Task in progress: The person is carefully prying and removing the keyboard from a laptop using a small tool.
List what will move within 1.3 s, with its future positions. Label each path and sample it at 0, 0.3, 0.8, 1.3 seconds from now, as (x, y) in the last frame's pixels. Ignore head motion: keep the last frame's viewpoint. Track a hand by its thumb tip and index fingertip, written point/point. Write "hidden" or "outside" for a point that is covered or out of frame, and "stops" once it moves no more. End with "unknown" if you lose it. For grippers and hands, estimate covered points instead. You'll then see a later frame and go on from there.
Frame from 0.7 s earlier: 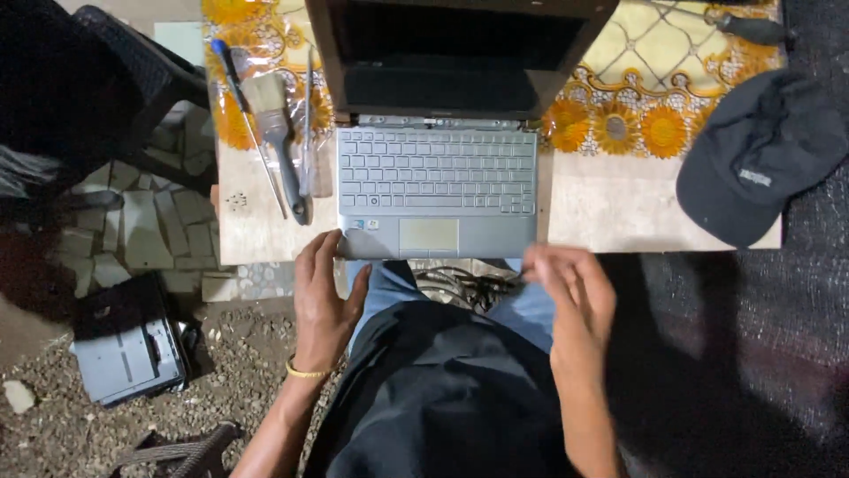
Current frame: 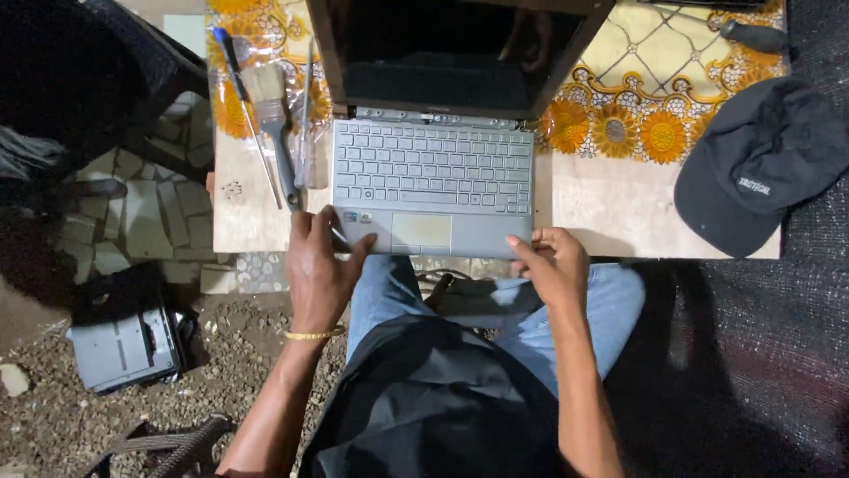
left hand: (371, 239)/(334, 215) (379, 263)/(342, 209) (432, 263)/(442, 208) (428, 262)/(439, 213)
right hand: (507, 240)/(527, 241) (532, 240)/(529, 238) (528, 235)/(525, 226) (528, 244)/(525, 223)

